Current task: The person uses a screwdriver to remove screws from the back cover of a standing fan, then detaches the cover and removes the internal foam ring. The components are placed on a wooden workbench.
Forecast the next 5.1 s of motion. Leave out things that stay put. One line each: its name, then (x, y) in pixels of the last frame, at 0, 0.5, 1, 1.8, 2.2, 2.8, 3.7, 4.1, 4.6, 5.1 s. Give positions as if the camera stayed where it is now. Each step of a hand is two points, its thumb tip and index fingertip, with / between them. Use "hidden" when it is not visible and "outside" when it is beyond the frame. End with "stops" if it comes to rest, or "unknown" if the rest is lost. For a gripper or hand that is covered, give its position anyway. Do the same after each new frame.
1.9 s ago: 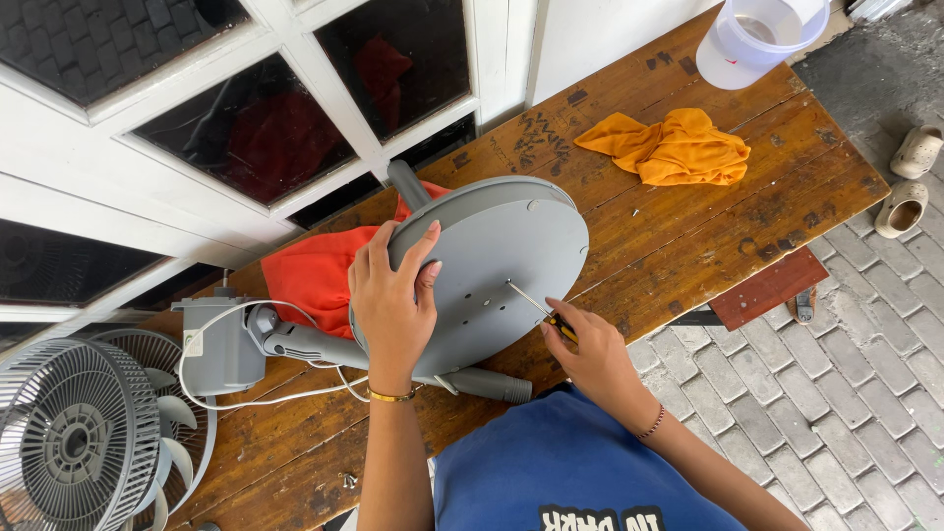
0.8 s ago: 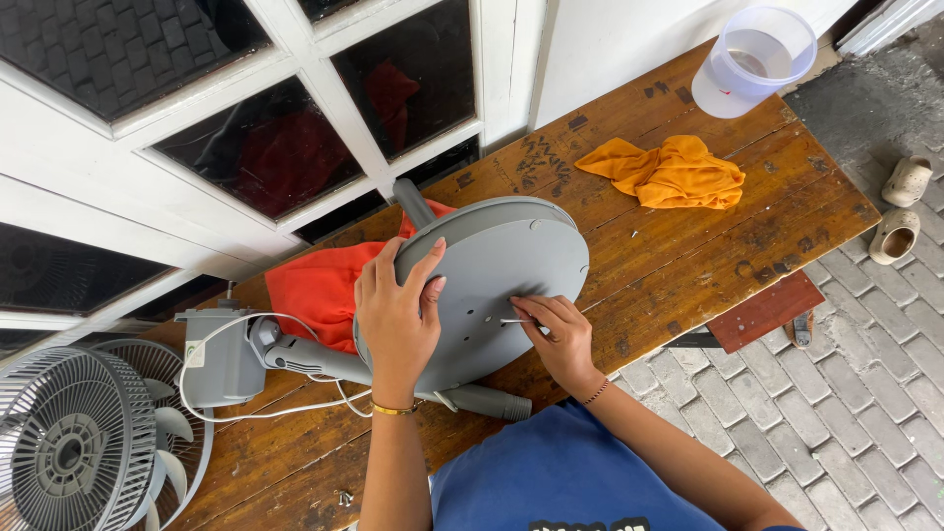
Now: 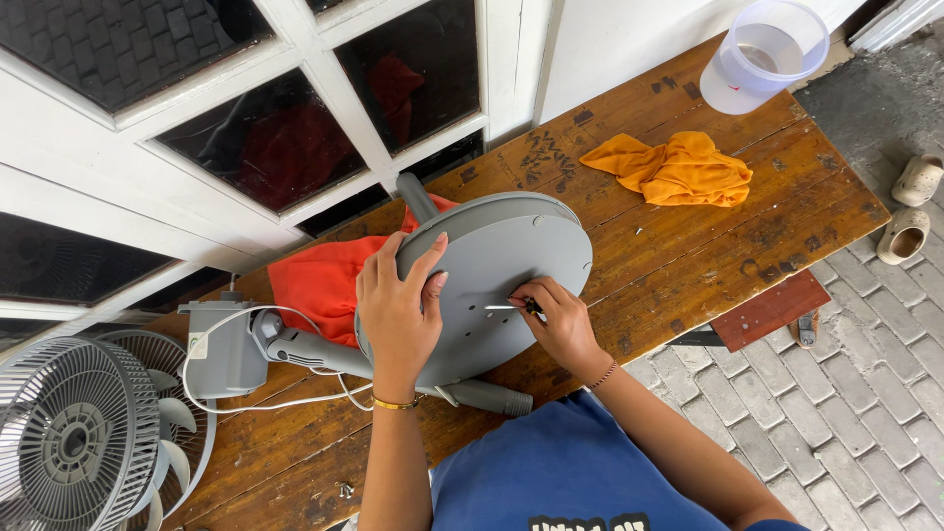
round gray fan base with tube: (481, 286) (495, 284) (507, 284) (478, 291) (475, 294) (474, 294) (469, 296) (473, 294) (476, 296) (484, 294)
black and yellow screwdriver: (527, 307) (628, 293) (652, 243) (541, 353) (533, 355) (531, 357) (530, 360) (518, 347) (530, 355) (532, 357)
small silver screw: hidden (606, 271) (629, 242) (641, 226) stops
right hand: (515, 306)/(519, 296) (610, 277)/(614, 275) (634, 239)/(646, 229) (544, 363)/(529, 335) (533, 366)/(528, 341) (529, 369)/(524, 340) (527, 366)/(523, 343) (525, 377)/(519, 342) (525, 364)/(524, 342) (528, 367)/(529, 341)

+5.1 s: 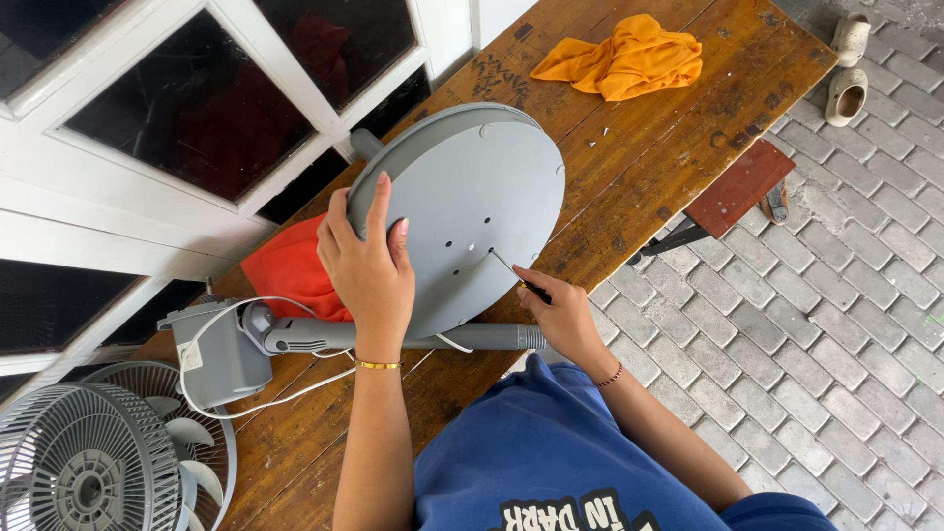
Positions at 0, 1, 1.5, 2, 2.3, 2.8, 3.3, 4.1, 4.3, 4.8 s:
round gray fan base with tube: (457, 218) (456, 219) (457, 221) (463, 219) (467, 216) (458, 222) (450, 223) (440, 233) (438, 236) (431, 241)
left hand: (402, 218)/(383, 177) (399, 219)/(380, 180) (399, 220)/(379, 180) (402, 218)/(380, 180) (403, 218)/(380, 182) (397, 226)/(376, 192) (397, 227)/(382, 189) (388, 239)/(372, 201) stops
right hand: (522, 292)/(518, 267) (520, 295)/(515, 270) (521, 293)/(516, 265) (523, 294)/(516, 268) (520, 284)/(515, 264) (522, 283)/(497, 287) (523, 310)/(514, 268) (510, 301)/(505, 267) (507, 301)/(514, 275) (523, 297)/(511, 276)

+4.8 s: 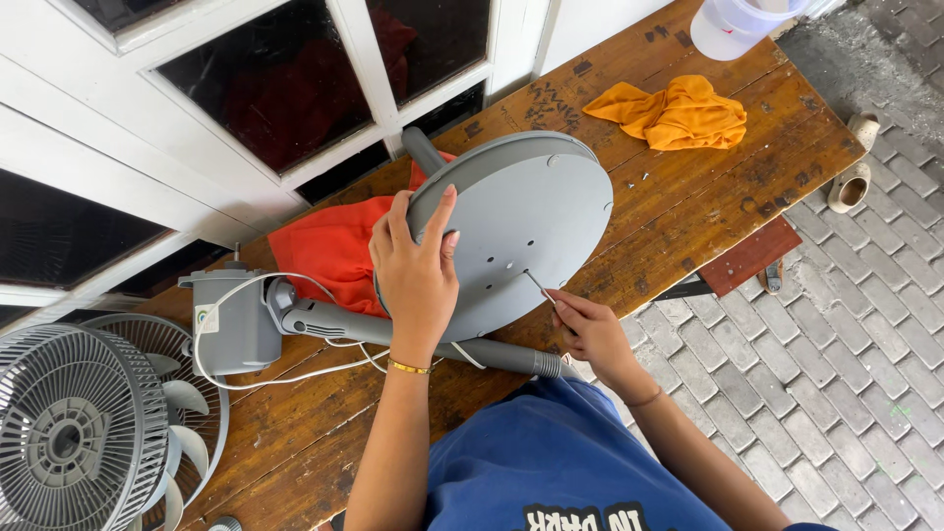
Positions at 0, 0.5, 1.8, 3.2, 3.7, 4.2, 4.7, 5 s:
black and yellow screwdriver: (553, 302) (555, 305) (558, 315) stops
right hand: (559, 309)/(548, 287) (563, 304)/(550, 297) (556, 326)/(560, 302) (560, 332)/(568, 317) (560, 334)/(568, 306) (559, 327)/(572, 309) (565, 322)/(564, 307) (561, 327)/(571, 303)

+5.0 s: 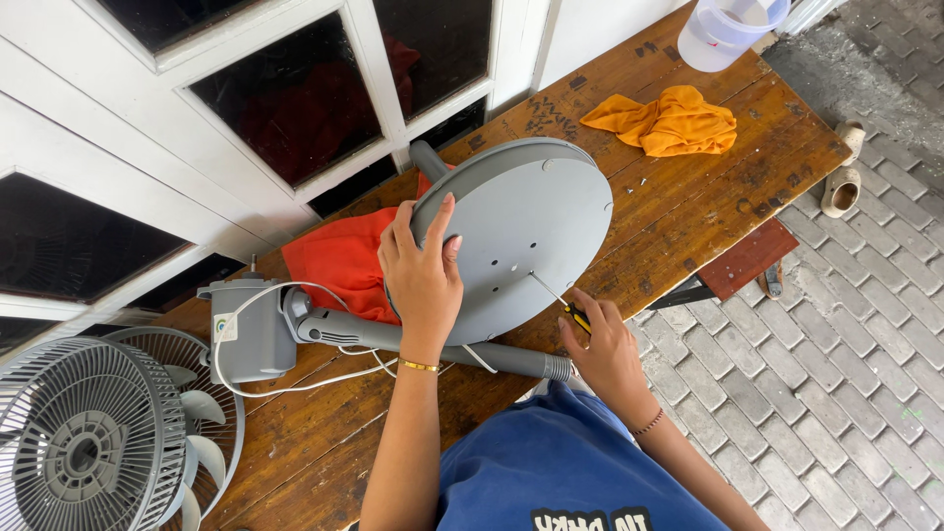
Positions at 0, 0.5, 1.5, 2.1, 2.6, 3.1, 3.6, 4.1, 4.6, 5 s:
black and yellow screwdriver: (569, 308) (568, 311) (567, 307) (567, 307) (567, 309) (567, 310) (572, 313) (552, 288) (535, 298) (551, 291)
right hand: (569, 319)/(577, 296) (566, 318)/(569, 301) (570, 317)/(573, 298) (568, 314)/(568, 297) (567, 317)/(566, 299) (566, 320)/(565, 301) (565, 319)/(572, 313) (545, 293)/(544, 279) (542, 304)/(533, 273) (549, 297)/(547, 284)

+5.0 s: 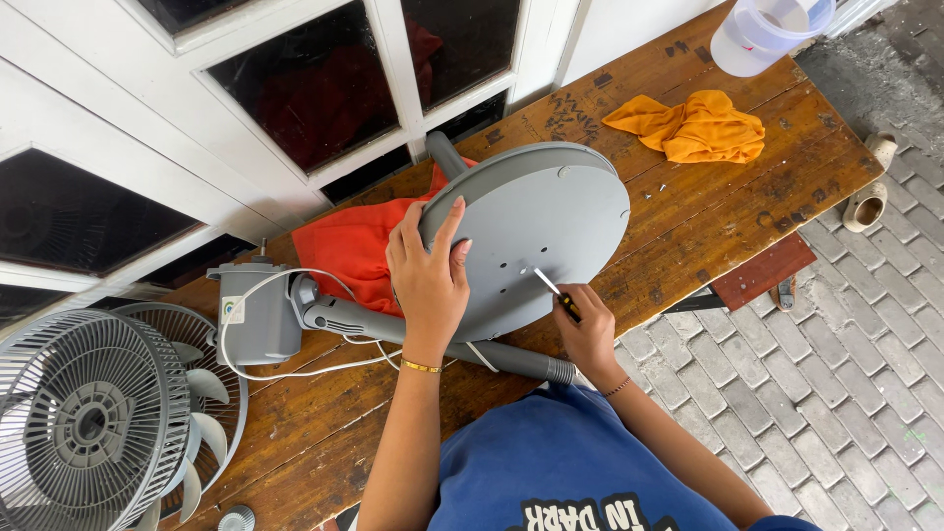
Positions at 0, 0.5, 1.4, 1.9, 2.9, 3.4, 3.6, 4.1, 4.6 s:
round gray fan base with tube: (518, 240) (535, 246) (628, 313) (608, 279) (577, 198) (580, 241) (564, 255) (530, 261) (524, 264)
black and yellow screwdriver: (559, 295) (597, 293) (606, 316) (611, 327) (673, 208) (648, 245) (651, 262) (569, 339) (552, 347)
left hand: (467, 238)/(460, 201) (513, 245)/(460, 220) (663, 371)/(664, 386) (609, 332)/(594, 312) (560, 243)/(517, 234) (561, 257)/(513, 247) (536, 252)/(492, 239) (493, 262)/(449, 235) (483, 268)/(432, 234)
right hand: (557, 301)/(556, 288) (590, 288)/(572, 284) (630, 296)/(606, 289) (604, 293)/(588, 291) (660, 207)/(650, 205) (638, 248)/(630, 246) (639, 262)/(631, 259) (578, 348)/(564, 325) (552, 355)/(546, 331)

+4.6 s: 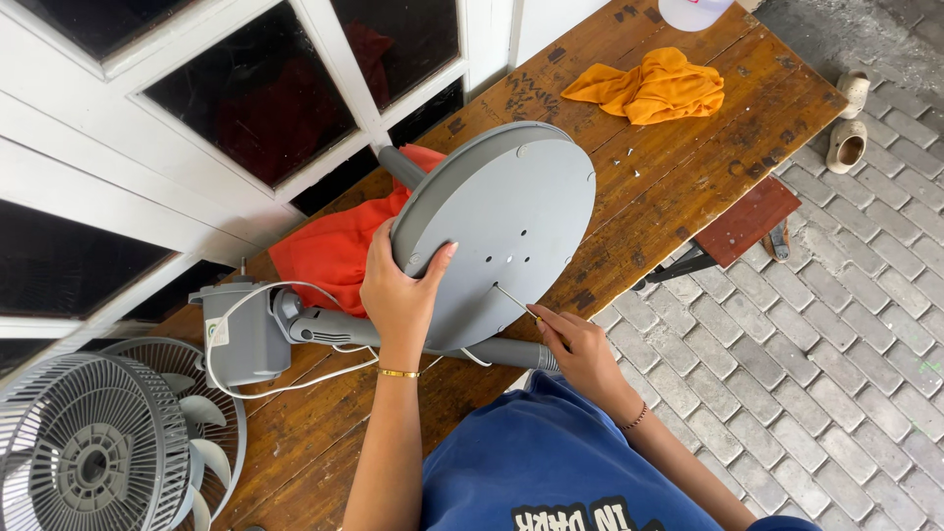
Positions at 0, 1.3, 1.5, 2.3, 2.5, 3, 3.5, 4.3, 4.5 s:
black and yellow screwdriver: (538, 317) (524, 326) (526, 322) (521, 319) (509, 308) (523, 320) stops
left hand: (454, 246)/(398, 220) (444, 254)/(400, 244) (441, 254)/(400, 244) (438, 255)/(395, 244) (438, 258)/(388, 240) (481, 278)/(484, 248) (484, 288)/(483, 256) stops
right hand: (540, 325)/(530, 303) (525, 313)/(493, 318) (523, 315)/(501, 320) (520, 317)/(515, 311) (518, 319)/(519, 301) (523, 325)/(514, 317) (533, 320)/(517, 306) (522, 334)/(519, 308) (521, 332)/(521, 305)

